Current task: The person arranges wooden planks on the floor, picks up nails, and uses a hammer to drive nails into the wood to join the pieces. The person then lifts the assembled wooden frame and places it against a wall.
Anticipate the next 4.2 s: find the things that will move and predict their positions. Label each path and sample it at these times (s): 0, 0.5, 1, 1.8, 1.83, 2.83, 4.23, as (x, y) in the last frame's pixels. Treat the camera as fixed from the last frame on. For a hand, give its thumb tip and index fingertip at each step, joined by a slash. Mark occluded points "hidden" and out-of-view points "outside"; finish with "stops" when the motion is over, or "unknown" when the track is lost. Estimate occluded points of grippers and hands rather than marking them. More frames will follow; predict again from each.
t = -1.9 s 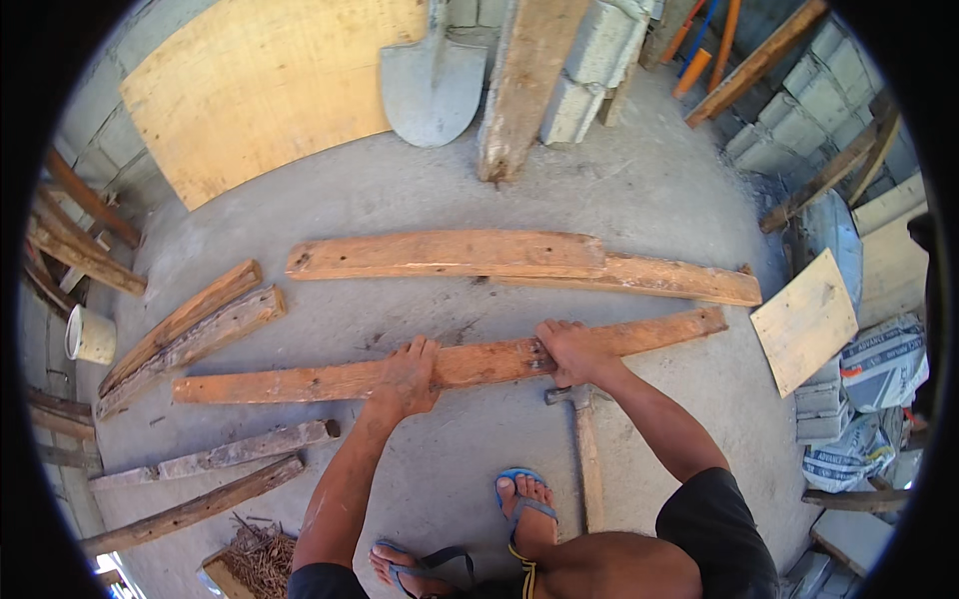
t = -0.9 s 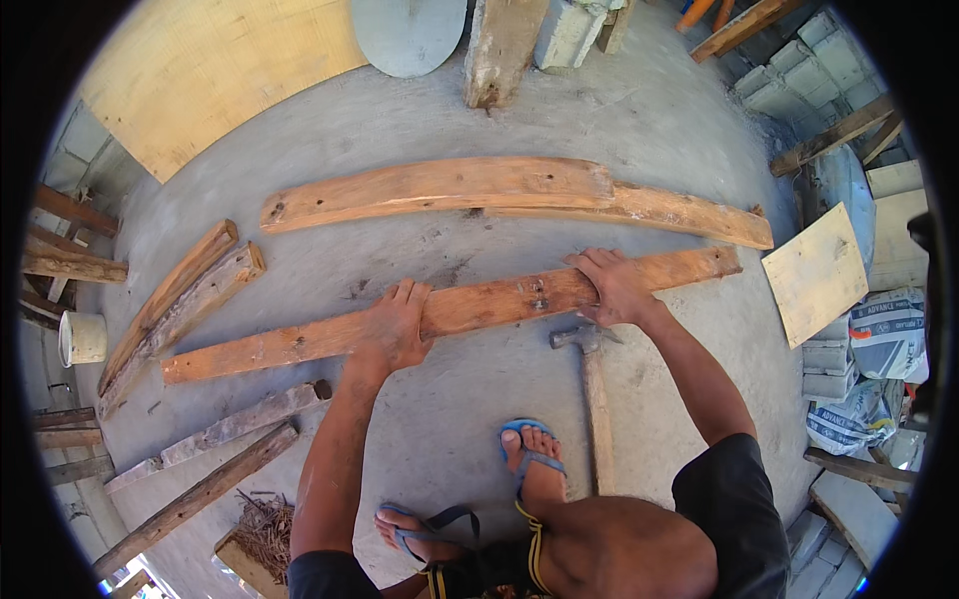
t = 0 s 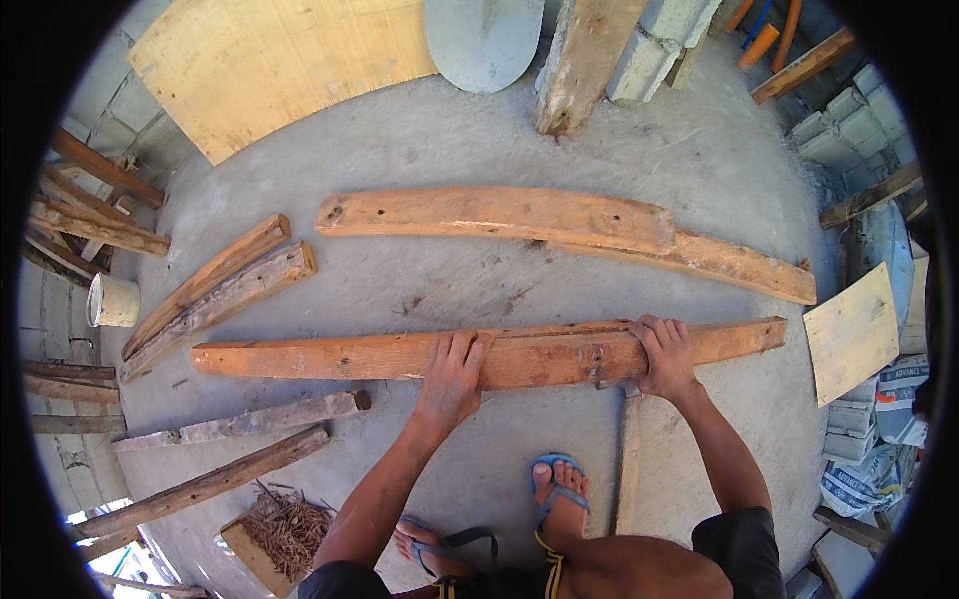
long reddish wooden plank: (387, 356) (357, 355) (341, 361) (253, 521) (232, 550) (282, 487) (400, 358)
shorter knotted wooden plank: (622, 352) (619, 338) (615, 337) (630, 305) (630, 305) (630, 305) (643, 300)
left hand: (469, 378)/(486, 338) (483, 363)/(490, 312) (485, 364)/(466, 295) (298, 424)/(203, 362) (255, 438)/(183, 391) (231, 411)/(240, 382) (446, 361)/(427, 326)
right hand: (639, 370)/(633, 328) (637, 351)/(633, 317) (641, 361)/(634, 313) (655, 507)/(708, 410) (643, 539)/(713, 455) (499, 598)/(507, 592) (634, 333)/(650, 281)

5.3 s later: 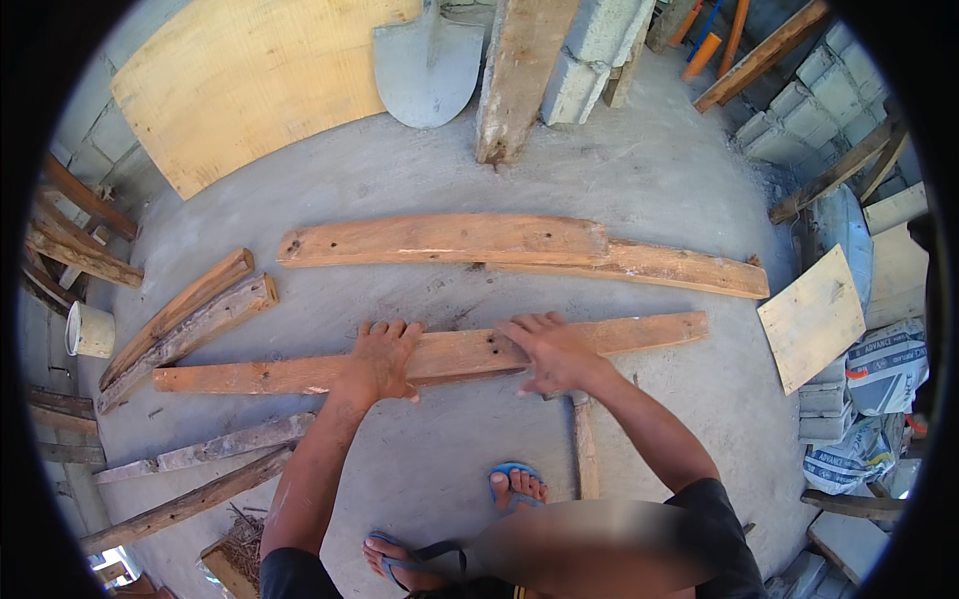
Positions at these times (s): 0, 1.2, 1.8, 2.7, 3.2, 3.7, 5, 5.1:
shorter knotted wooden plank: (562, 341) (564, 341) (557, 343) (555, 351) (683, 454) (567, 405) (560, 341) (557, 346)
left hand: (420, 395)/(411, 328) (428, 395)/(414, 343) (419, 378)/(403, 313) (408, 405)/(406, 347) outside (473, 497)/(447, 443) (393, 387)/(393, 343) (393, 386)/(394, 344)
right hand: (526, 383)/(504, 322) (615, 347)/(604, 308) (625, 349)/(607, 316) (627, 358)/(653, 322) (666, 389)/(657, 381) (669, 368)/(701, 343) (538, 368)/(508, 326) (539, 369)/(508, 328)

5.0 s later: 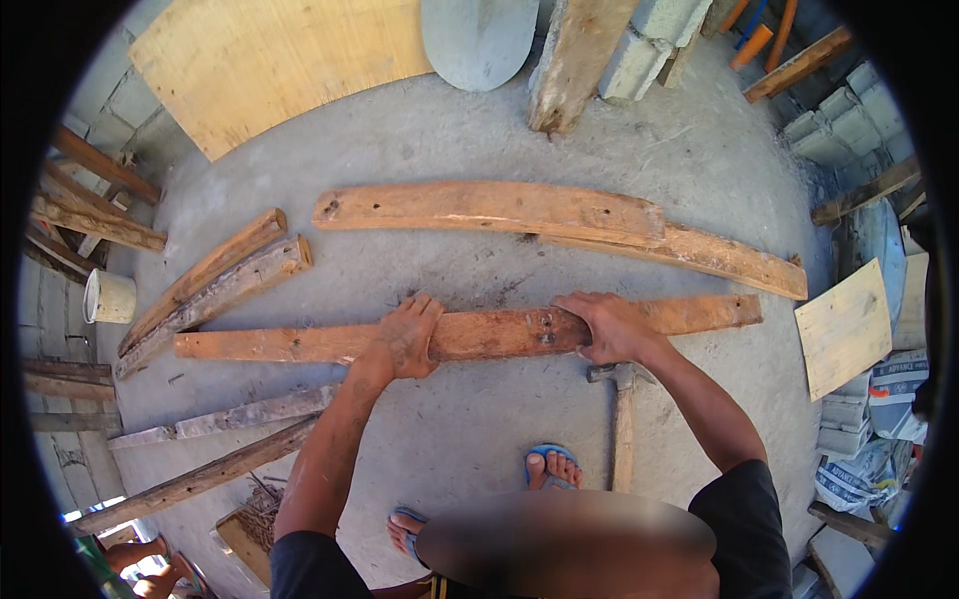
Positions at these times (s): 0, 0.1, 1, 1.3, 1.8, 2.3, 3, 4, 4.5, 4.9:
long reddish wooden plank: (352, 343) (351, 342) (317, 347) (315, 348) (342, 343) (358, 344) (345, 344) (322, 321) stops
shorter knotted wooden plank: (607, 322) (604, 326) (569, 329) (576, 325) (600, 326) (620, 326) (603, 326) (562, 302) stops
left hand: (432, 358)/(435, 313) (432, 358)/(436, 313) (448, 351)/(451, 311) (448, 354)/(452, 308) (442, 349)/(444, 314) (429, 360)/(430, 315) (432, 358)/(440, 295) (291, 523)/(288, 518) (279, 477)/(273, 468) (250, 519)/(247, 514)
right hand: (585, 348)/(558, 303) (586, 350)/(558, 305) (579, 351)/(565, 304) (581, 350)/(567, 301) (573, 355)/(561, 307) (567, 349)/(550, 313) (576, 349)/(559, 303) (654, 395)/(661, 366) (562, 483)/(546, 450) (613, 465)/(599, 425)

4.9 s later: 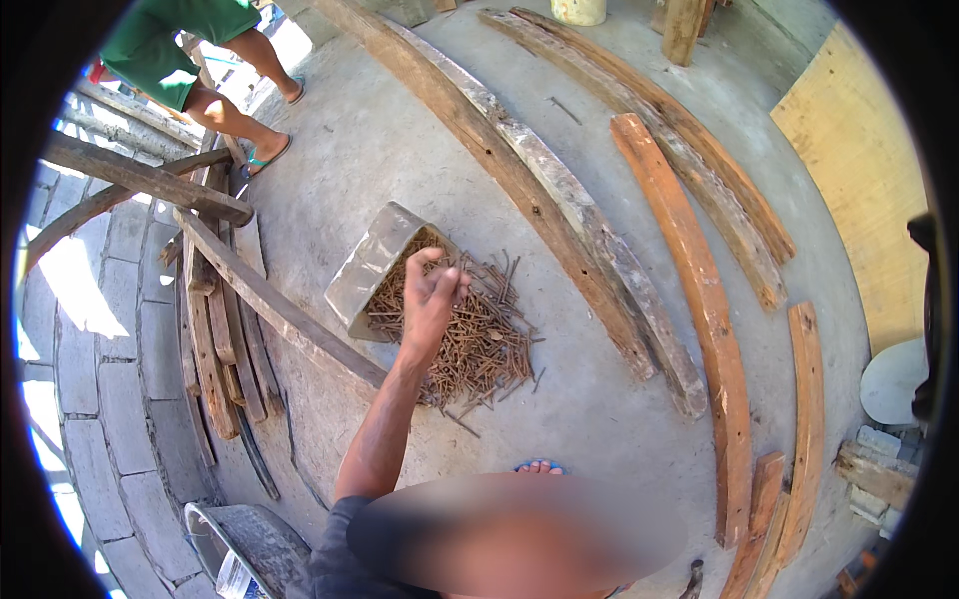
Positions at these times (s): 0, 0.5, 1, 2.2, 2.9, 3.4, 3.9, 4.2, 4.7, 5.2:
shorter knotted wooden plank: (757, 532) (757, 532) (757, 532) (757, 532) (757, 532) (757, 532) (759, 560) (758, 557) stops
claw hammer with wooden handle: (692, 584) (692, 584) (692, 584) outside outside outside outside outside outside outside
rusty nail: hidden hidden (503, 278) (745, 502) (775, 518) (763, 527) (762, 531) stops
rusty nail: hidden hidden (507, 279) (713, 547) stops
left hand: (456, 272)/(460, 266) (459, 280)/(470, 290) (519, 281)/(500, 277) (747, 510)/(745, 507) (776, 518)/(780, 517) (765, 531)/(768, 527) (759, 533)/(766, 529) stops
right hand: outside/(661, 583) outside/(680, 596) outside outside outside outside outside outside outside outside

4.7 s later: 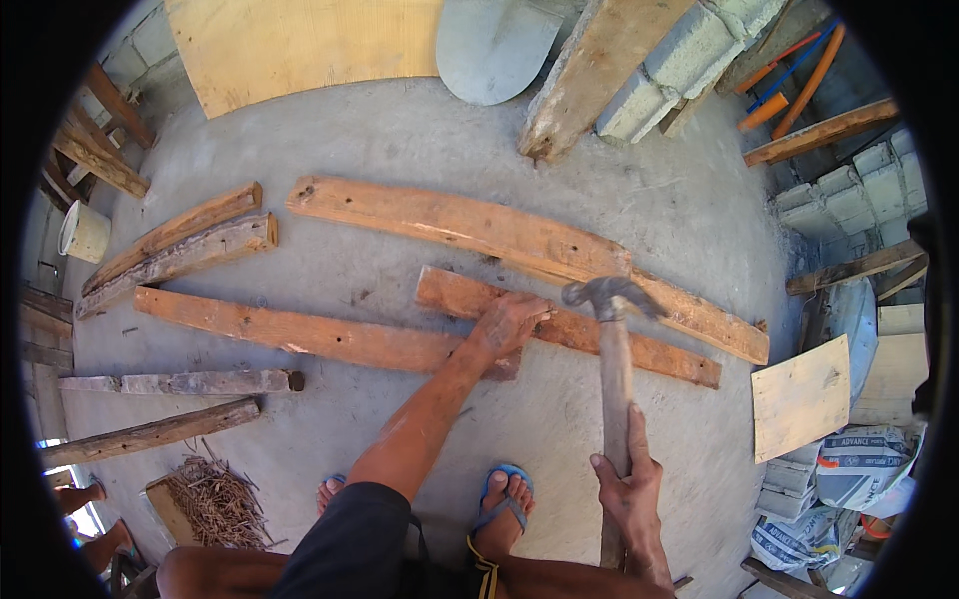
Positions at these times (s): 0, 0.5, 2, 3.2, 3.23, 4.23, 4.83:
claw hammer with wooden handle: (616, 389) (603, 395) (624, 412) (592, 471) (591, 473) (609, 360) (648, 289)
rusty nail: (548, 311) (548, 311) (476, 284) hidden hidden hidden hidden
rusty nail: (465, 413) (465, 413) (465, 413) (462, 399) (466, 397) (456, 276) (463, 278)
left hand: (542, 317)/(548, 308) (541, 315)/(548, 303) (473, 282)/(471, 282) (447, 431)/(446, 411) (449, 431)/(451, 411) (466, 279)/(454, 288) (475, 280)/(461, 285)
right hand: (599, 455)/(638, 401) (579, 456)/(623, 412) (579, 464)/(635, 433) (579, 531)/(610, 491) (576, 532)/(607, 492) (571, 455)/(629, 402) (590, 427)/(652, 367)

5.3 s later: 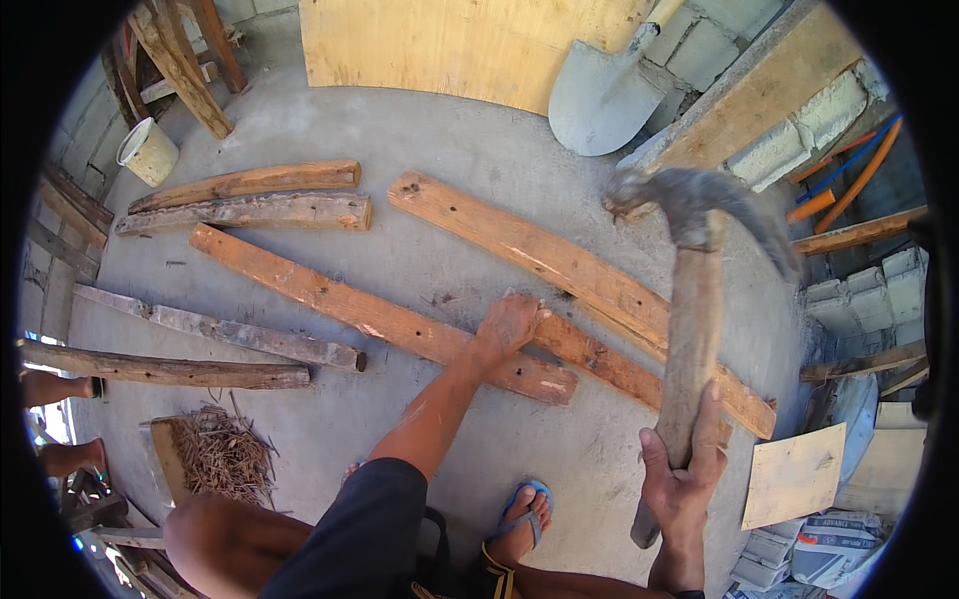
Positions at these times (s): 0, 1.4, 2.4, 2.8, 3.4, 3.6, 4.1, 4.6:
long reddish wooden plank: (375, 316) (375, 316) (375, 316) (375, 316) (344, 306) (339, 303) (339, 305) (470, 343)
shorter knotted wooden plank: (622, 371) (613, 366) (609, 367) (622, 371) (578, 387) (581, 383) (584, 387) (654, 439)
claw hammer with wooden handle: (692, 337) (673, 346) (805, 363) (602, 420) (606, 502) (621, 506) (632, 513) (632, 513)
rusty nail: (541, 308) (513, 292) (513, 292) (513, 292) (425, 320) (420, 314) (420, 318) hidden
left hand: (548, 311)/(533, 313) (512, 334)/(504, 262) (510, 336)/(503, 263) (510, 336)/(511, 269) (407, 348)/(428, 299) (395, 353)/(422, 307) (400, 347)/(422, 311) (585, 417)/(607, 391)
right hand: (641, 443)/(694, 384) (637, 423)/(680, 367) (689, 426)/(773, 393) (585, 476)/(624, 436) (573, 547)/(590, 539) (586, 531)/(624, 512) (542, 408)/(547, 359) (671, 460)/(684, 436)

